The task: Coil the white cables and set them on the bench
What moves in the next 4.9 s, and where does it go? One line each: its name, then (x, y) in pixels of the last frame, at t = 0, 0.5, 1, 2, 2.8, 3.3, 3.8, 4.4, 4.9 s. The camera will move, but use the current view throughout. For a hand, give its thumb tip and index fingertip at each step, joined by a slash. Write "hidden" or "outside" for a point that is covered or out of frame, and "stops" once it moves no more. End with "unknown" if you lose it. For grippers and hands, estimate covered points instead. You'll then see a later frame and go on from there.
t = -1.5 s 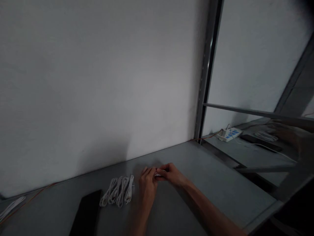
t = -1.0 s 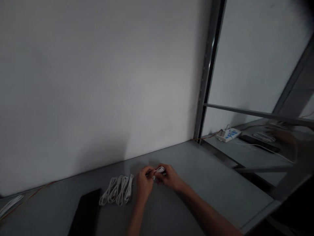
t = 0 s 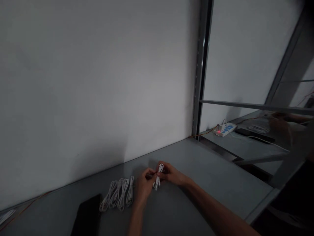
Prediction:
coiled white cable: (158, 176) (159, 179) (162, 177) (163, 176) (164, 178) (164, 180) (162, 179) (157, 175) (158, 174)
right hand: (158, 175)/(159, 173) (158, 176)/(159, 174) (160, 174)/(159, 173) (157, 172)/(159, 171) (158, 172)/(159, 173) (155, 173)/(157, 173) (155, 175)/(154, 176) (157, 178)/(151, 182) (158, 177)/(154, 182)

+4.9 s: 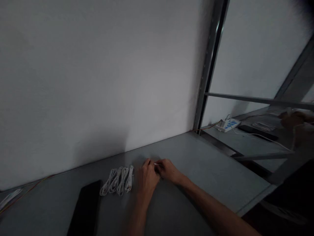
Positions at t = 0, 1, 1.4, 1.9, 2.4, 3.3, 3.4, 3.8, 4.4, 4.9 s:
left hand: (153, 167)/(155, 167) (159, 165)/(162, 161) (160, 166)/(161, 162) (157, 164)/(160, 165) (152, 165)/(160, 165) (159, 164)/(162, 162) (159, 164)/(161, 162) (159, 163)/(159, 163) (158, 162)/(159, 162) (155, 162)/(158, 164)
right hand: (156, 168)/(152, 172) (159, 166)/(162, 168) stops

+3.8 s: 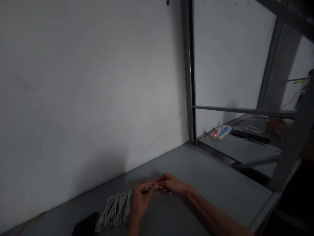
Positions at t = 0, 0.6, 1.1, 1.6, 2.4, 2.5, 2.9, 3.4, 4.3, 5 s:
coiled white cable: (156, 186) (155, 186) (155, 185) (154, 185) (154, 184) (155, 184) (155, 184) (156, 184) (154, 192) (151, 185)
left hand: (158, 184)/(159, 183) (156, 183)/(159, 182) (153, 182)/(157, 185) (151, 183)/(156, 186) (152, 182)/(157, 181) stops
right hand: (157, 186)/(156, 191) (154, 183)/(157, 190) (154, 184)/(156, 191) (153, 188)/(155, 193) (154, 179)/(155, 186) (154, 180)/(155, 187) (154, 179)/(156, 187) (156, 182)/(156, 188) (160, 192)/(157, 197) (156, 185)/(155, 192)

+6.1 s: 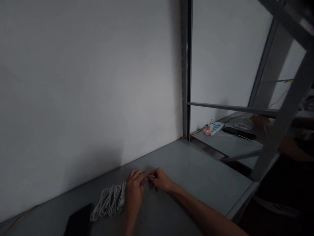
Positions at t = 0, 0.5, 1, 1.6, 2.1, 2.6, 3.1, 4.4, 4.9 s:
coiled white cable: (147, 178) (146, 182) (150, 176) (152, 179) (153, 179) (153, 181) (150, 176) (147, 172) (147, 171)
left hand: (142, 178)/(149, 176) (143, 180)/(149, 181) (144, 179)/(147, 179) (144, 182)/(148, 182) (148, 179)/(151, 178) (147, 181)/(150, 181) (143, 181)/(147, 179) (146, 178)/(148, 175) (147, 178)/(150, 175)
right hand: (148, 177)/(148, 185) (149, 180)/(149, 188) (145, 181)/(147, 178) (147, 182)/(150, 181) (148, 178)/(152, 176) (148, 181)/(151, 178) (146, 178)/(147, 171) (146, 178)/(145, 178) (150, 176)/(147, 180)

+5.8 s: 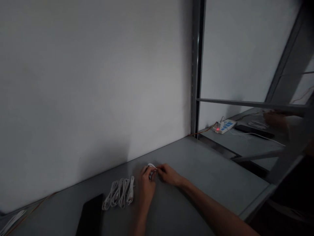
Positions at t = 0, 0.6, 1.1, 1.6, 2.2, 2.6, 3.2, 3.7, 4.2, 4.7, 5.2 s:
coiled white cable: (154, 167) (155, 168) (155, 168) (155, 171) (157, 177) (157, 176) (157, 175) (153, 172) (152, 174) (154, 178) (146, 173)
left hand: (154, 172)/(157, 171) (155, 171)/(157, 171) (155, 171)/(157, 170) (154, 173)/(159, 171) (155, 173)/(159, 175) (155, 173)/(157, 174) (158, 179)/(160, 172) (155, 173)/(154, 170) (155, 174)/(154, 174) (159, 178)/(160, 173) (148, 172)/(150, 169)
right hand: (156, 171)/(156, 177) (156, 171)/(161, 177) (156, 170)/(161, 177) (158, 174)/(160, 178) (158, 177)/(159, 182) (159, 177)/(157, 181) (160, 170)/(158, 174) (157, 168)/(159, 171) (156, 171)/(158, 171) (158, 173)/(160, 172) (157, 170)/(158, 174)

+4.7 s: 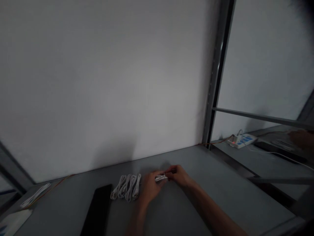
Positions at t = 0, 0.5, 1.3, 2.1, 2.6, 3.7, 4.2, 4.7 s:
coiled white cable: (161, 178) (155, 171) (40, 187) (31, 199) stops
coiled white cable: (136, 186) (136, 186) (136, 186) (136, 186) (136, 186) (143, 184) (166, 187) (166, 185)
left hand: (165, 179)/(167, 174) (156, 171)/(157, 169) (46, 187)/(45, 190) (82, 171)/(82, 170) (135, 199)/(136, 182) (138, 196)/(140, 190) (173, 186)/(168, 194) unknown
right hand: (165, 174)/(166, 174) (164, 171)/(164, 175) (161, 178)/(165, 183) (159, 176)/(164, 180) (140, 184)/(145, 186) (141, 186)/(145, 187) unknown

